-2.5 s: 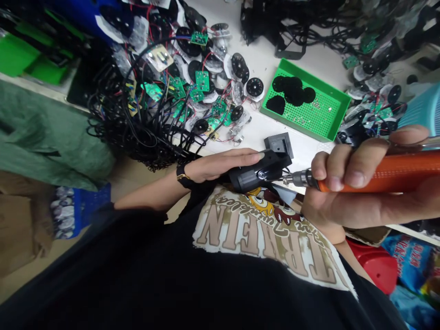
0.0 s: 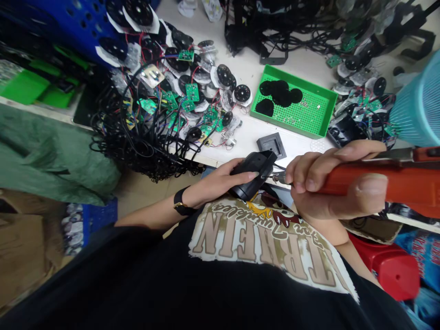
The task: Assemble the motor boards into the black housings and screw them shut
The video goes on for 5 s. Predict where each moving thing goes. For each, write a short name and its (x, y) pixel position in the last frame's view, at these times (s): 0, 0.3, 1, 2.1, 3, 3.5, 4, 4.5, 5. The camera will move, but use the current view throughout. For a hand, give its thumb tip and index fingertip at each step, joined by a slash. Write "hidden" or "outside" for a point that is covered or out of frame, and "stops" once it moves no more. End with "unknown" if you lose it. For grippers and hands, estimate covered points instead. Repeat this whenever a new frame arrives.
orange electric screwdriver: hidden (335, 180) hidden hidden hidden hidden hidden (426, 58) outside
closed black housing with power cord: (253, 174) (254, 170) (245, 170) (248, 167) (253, 175) (253, 176) (253, 177) (257, 173) (264, 173)
left hand: (259, 174)/(255, 166) (257, 178)/(251, 155) (235, 159)/(243, 158) (240, 159)/(254, 166) (257, 173)/(254, 160) (258, 173)/(253, 162) (261, 179)/(251, 165) (259, 201)/(254, 146) (265, 196)/(258, 138)
right hand: (378, 169)/(326, 182) (291, 183)/(283, 179) (405, 159)/(370, 141) outside/(366, 148) (381, 191)/(355, 161) (374, 206)/(356, 172) (349, 197)/(338, 185) (349, 94)/(362, 79) (275, 181)/(283, 165)

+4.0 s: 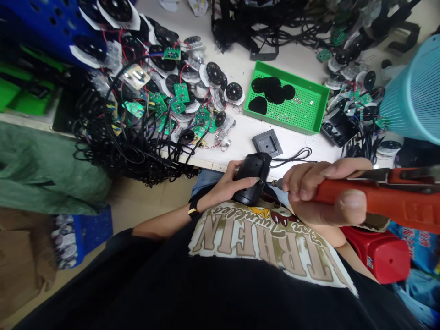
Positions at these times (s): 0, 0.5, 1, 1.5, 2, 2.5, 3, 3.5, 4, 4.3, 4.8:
orange electric screwdriver: (375, 198) (398, 64) (340, 60) stops
closed black housing with power cord: (250, 178) (253, 174) (260, 173) (262, 171) (324, 187) outside (410, 98) (424, 102) stops
open black housing half: (338, 128) (338, 128) (338, 128) (338, 128) (338, 128) (338, 128) (338, 128) (336, 127) (335, 159) (291, 166) (164, 156)
left hand: (259, 179)/(248, 165) (257, 202)/(249, 146) (263, 197)/(253, 138) (258, 188)/(245, 132) (317, 232)/(333, 121) (330, 189)/(344, 124) (243, 146)/(246, 136) (279, 152)/(279, 145) (288, 168)/(288, 160) (287, 155)/(285, 145) (144, 129)/(175, 128)
right hand: (349, 198)/(336, 186) (343, 92)/(355, 75) (273, 181)/(279, 165) (284, 185)/(286, 169) (354, 238)/(345, 156) outside (402, 104)/(434, 84) (326, 147)/(333, 135) (317, 172)/(334, 170) (271, 188)/(294, 173) (244, 150)/(242, 144)

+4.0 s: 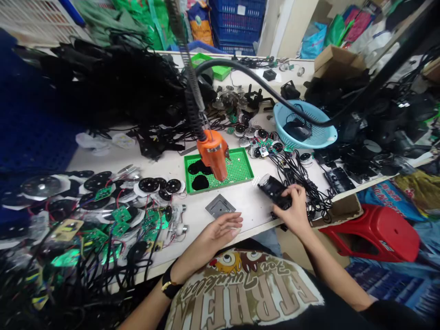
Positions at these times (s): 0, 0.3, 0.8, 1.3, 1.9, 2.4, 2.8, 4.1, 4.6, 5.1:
open black housing half: (275, 192) (243, 222) (105, 306) outside (104, 326) (110, 308) outside (206, 238) (207, 232) (202, 230)
motor assembly with disc and wired green board: (149, 185) (149, 185) (149, 185) (149, 185) (149, 185) (148, 185) (92, 219) (218, 217) (220, 208) (219, 210)
left hand: (238, 229)/(241, 216) (234, 216)/(235, 203) (74, 293)/(118, 261) outside/(45, 299) (92, 300)/(126, 267) (100, 283)/(134, 255) outside/(87, 277) (199, 218)/(208, 223) (199, 216)/(205, 219) (191, 216)/(201, 215)
right hand: (274, 205)/(282, 198) (242, 250)/(251, 224) (199, 232)/(195, 227) (186, 239)/(180, 241) (176, 214)/(178, 206) (152, 192)/(142, 179) (98, 225)/(92, 202) (229, 215)/(220, 199) (234, 207)/(231, 210) (236, 208)/(232, 213)

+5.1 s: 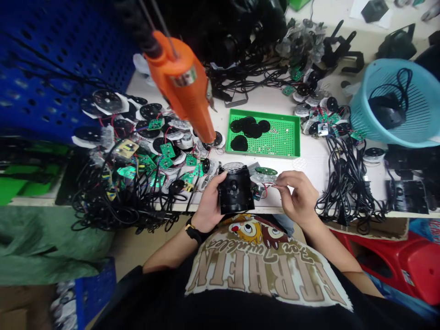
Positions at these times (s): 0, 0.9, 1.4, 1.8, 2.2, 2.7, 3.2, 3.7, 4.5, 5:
motor assembly with disc and wired green board: (264, 179) (244, 199) (233, 206) (228, 202) (226, 203) (248, 190) (237, 189) (237, 186) (240, 186) (241, 187)
left hand: (228, 172)/(237, 175) (230, 169)/(235, 165) (226, 186)/(236, 163) (226, 182)/(238, 164) (233, 185)/(238, 165) (222, 168)/(239, 168) (225, 159)/(245, 160) (225, 159)/(243, 163) (223, 162)/(245, 167) (224, 162)/(245, 167)
right hand: (279, 183)/(276, 186) (260, 194)/(262, 198) (257, 207)/(255, 219) (253, 207)/(254, 222) (250, 208)/(250, 221) (266, 188)/(269, 194) (251, 181)/(255, 183) (249, 179)/(252, 181) stops

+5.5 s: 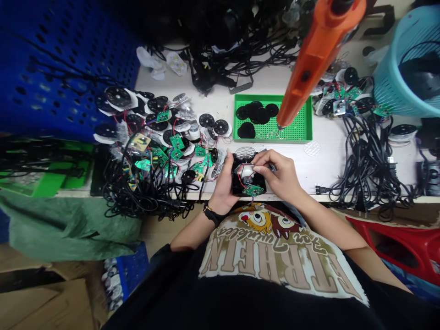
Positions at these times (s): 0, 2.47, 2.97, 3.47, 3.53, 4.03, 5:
open black housing half: (248, 173) (248, 173) (246, 174) (243, 176) (243, 176) (244, 175) (221, 161)
motor assembly with disc and wired green board: (247, 172) (248, 171) (248, 177) (246, 179) (246, 179) (247, 178) (225, 163)
left hand: (232, 149)/(252, 157) (246, 154)/(248, 159) (242, 170)/(241, 152) (241, 176)/(237, 143) (241, 176)/(237, 143) (245, 177)/(237, 145) (221, 152)/(215, 142)
right hand: (256, 166)/(258, 170) (257, 165)/(260, 166) (259, 165)/(253, 151) (254, 166)/(248, 153) (254, 167)/(247, 153) (252, 175)/(245, 156) unknown

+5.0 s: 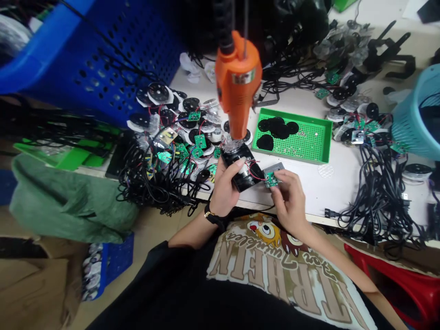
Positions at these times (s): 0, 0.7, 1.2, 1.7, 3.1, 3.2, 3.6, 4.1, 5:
open black housing half: (242, 166) (253, 168) (253, 168) (251, 167) (241, 161) (241, 161) (242, 164) (241, 166) (254, 173)
motor assembly with disc and wired green board: (246, 169) (256, 173) (257, 171) (252, 170) (247, 168) (248, 168) (248, 168) (246, 170) (256, 176)
left hand: (245, 158)/(240, 147) (253, 162)/(252, 146) (252, 162)/(252, 148) (262, 183)/(236, 144) unknown

